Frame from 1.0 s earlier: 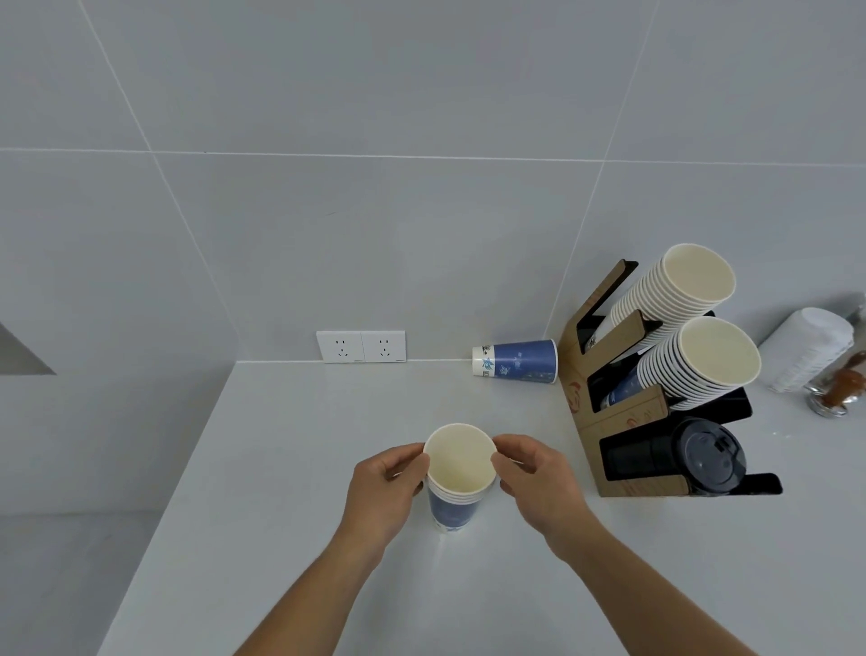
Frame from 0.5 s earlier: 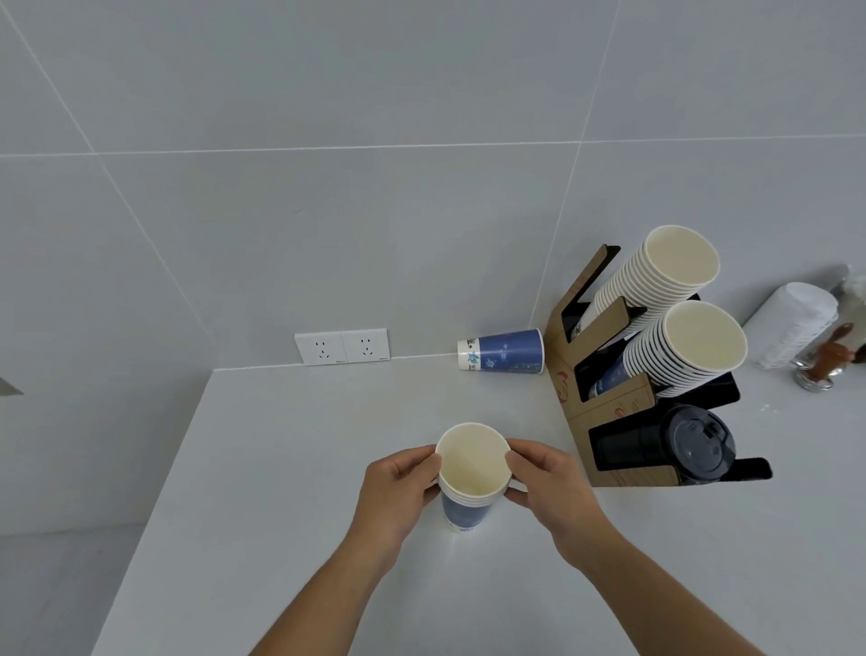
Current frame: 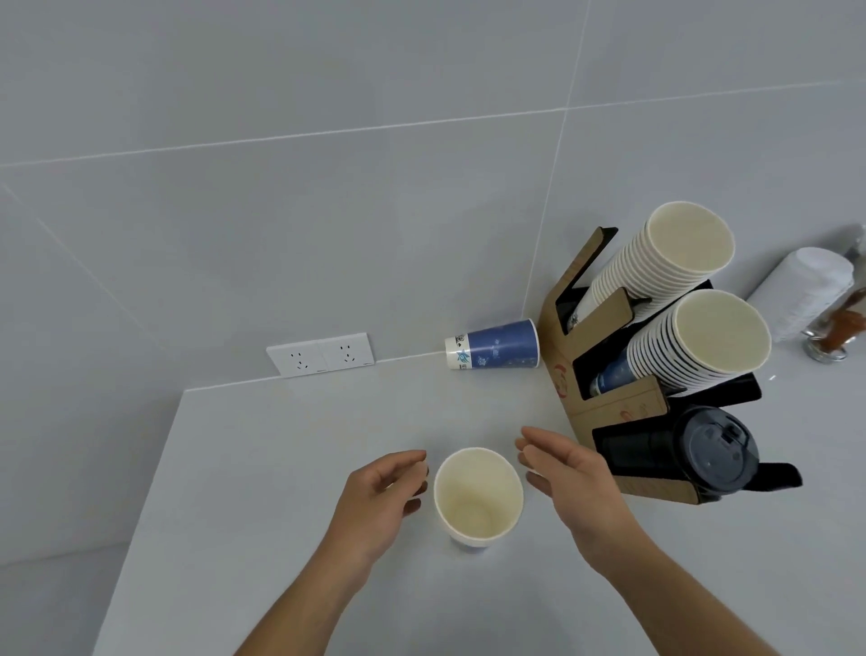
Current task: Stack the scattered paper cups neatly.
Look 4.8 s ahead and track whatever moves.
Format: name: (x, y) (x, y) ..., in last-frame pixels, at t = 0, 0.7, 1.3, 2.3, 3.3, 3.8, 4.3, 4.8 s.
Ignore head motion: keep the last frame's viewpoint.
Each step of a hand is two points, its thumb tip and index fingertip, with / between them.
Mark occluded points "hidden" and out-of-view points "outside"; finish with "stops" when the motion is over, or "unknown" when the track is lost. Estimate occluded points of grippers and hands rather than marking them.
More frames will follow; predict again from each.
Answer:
single blue paper cup: (495, 346) (498, 331) (506, 335) (481, 335) (475, 294) (473, 403) (480, 477) (475, 492)
left hand: (419, 467)/(426, 454) (458, 344)/(460, 339) (484, 346)/(488, 331) (453, 309)/(470, 326) (408, 271)/(437, 290) (399, 367)/(426, 374) (422, 455)/(437, 455) (432, 485)/(438, 479)
right hand: (526, 452)/(517, 429) (513, 365)/(507, 374) (507, 354)/(501, 353) (510, 331)/(500, 332) (543, 267)/(510, 268) (545, 355)/(518, 354) (541, 439)/(518, 432) (530, 471)/(510, 461)

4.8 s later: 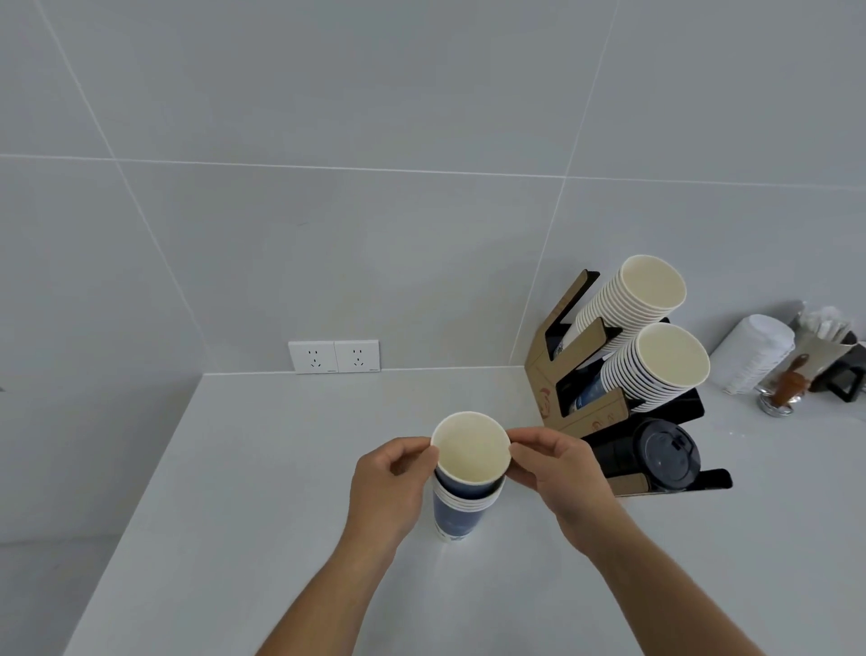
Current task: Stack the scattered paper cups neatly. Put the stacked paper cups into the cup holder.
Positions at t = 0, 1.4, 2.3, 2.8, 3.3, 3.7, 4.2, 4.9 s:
short stack of blue paper cups: (461, 510) (463, 497) (560, 362) (726, 258) (775, 262) (691, 330) (648, 363) (641, 361)
single blue paper cup: (470, 456) (466, 470) (619, 341) (852, 214) outside (775, 295) (705, 338) (694, 341)
left hand: (433, 452)/(440, 444) (432, 472)/(446, 474) (554, 344)/(573, 343) (772, 223)/(788, 231) (839, 221)/(833, 234) (736, 295)/(751, 278) (673, 334)/(676, 319) (664, 340)/(666, 327)
right hand: (514, 451)/(498, 441) (503, 471)/(490, 457) (671, 334)/(649, 318) outside outside (815, 290)/(790, 277) (734, 340)/(724, 332) (732, 344)/(716, 332)

